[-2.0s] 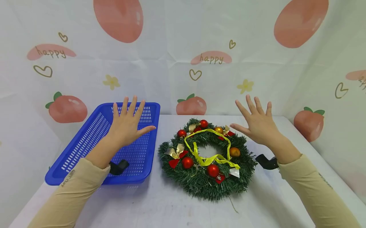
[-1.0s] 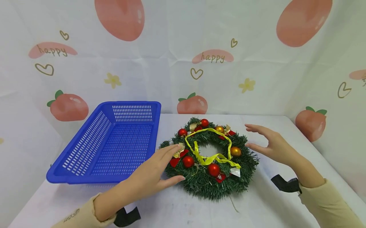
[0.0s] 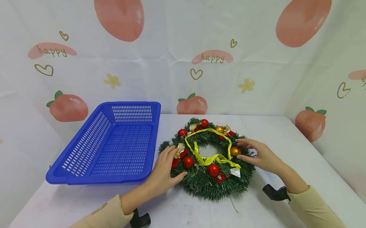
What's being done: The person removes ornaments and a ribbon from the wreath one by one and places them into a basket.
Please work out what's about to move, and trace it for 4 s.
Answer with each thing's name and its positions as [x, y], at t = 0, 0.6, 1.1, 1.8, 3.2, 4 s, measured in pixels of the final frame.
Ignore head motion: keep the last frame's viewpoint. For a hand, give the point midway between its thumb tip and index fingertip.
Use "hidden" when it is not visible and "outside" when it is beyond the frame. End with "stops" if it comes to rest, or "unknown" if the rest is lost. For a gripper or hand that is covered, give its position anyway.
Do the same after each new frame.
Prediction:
red ball ornament: [188, 162] [188, 162] [188, 162] [188, 163] [173, 141] [148, 117]
left hand: [181, 162] [180, 162] [185, 160] [188, 164] [171, 144] [145, 119]

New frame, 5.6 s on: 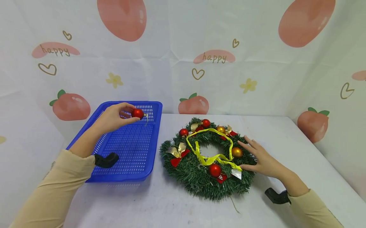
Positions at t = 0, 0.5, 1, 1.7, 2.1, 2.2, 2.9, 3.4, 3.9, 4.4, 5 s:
red ball ornament: [137, 114] [137, 121] [137, 126] [140, 132] [146, 142] stops
left hand: [134, 115] [134, 122] [133, 127] [135, 129] [141, 120] [145, 120] [205, 175] [213, 170] [217, 167] [215, 170] [215, 169]

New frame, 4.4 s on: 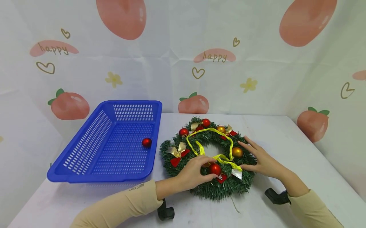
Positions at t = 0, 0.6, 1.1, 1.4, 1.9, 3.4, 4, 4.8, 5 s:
red ball ornament: [215, 169] [214, 168] [211, 165] [207, 163] [202, 160] [173, 128] [149, 109] [136, 105] [137, 107]
left hand: [216, 170] [215, 169] [211, 166] [208, 163] [202, 160] [170, 129] [145, 109] [132, 104] [133, 106]

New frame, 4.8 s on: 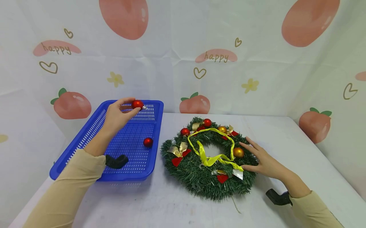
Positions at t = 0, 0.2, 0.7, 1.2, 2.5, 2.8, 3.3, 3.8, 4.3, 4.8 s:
red ball ornament: [137, 105] [138, 107] [139, 115] [140, 119] hidden hidden [150, 132] stops
left hand: [134, 104] [135, 106] [136, 116] [137, 119] [183, 119] [190, 121] [188, 123] [186, 129] [187, 132] [187, 126]

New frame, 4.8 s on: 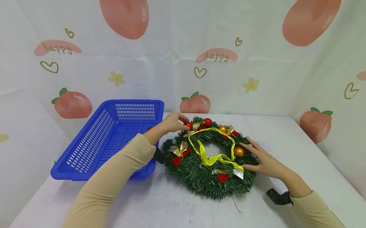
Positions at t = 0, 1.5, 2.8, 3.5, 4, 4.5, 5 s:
red ball ornament: [188, 127] [183, 120] [154, 110] [141, 110] [141, 115] [142, 120] [130, 144]
left hand: [187, 125] [181, 119] [150, 108] [135, 109] [136, 113] [138, 119] [138, 121]

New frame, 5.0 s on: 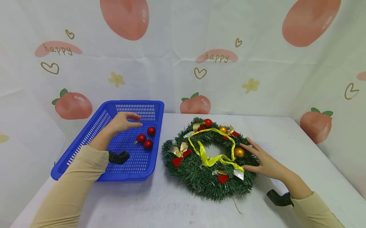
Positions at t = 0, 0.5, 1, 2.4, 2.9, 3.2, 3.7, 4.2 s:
large gold ball ornament: [239, 153] [239, 153] [239, 153] [239, 152] [239, 153] [239, 153] [237, 150] [230, 154]
left hand: [138, 122] [154, 118] [192, 138] [239, 153] [240, 152] [240, 154] [237, 151] [230, 154]

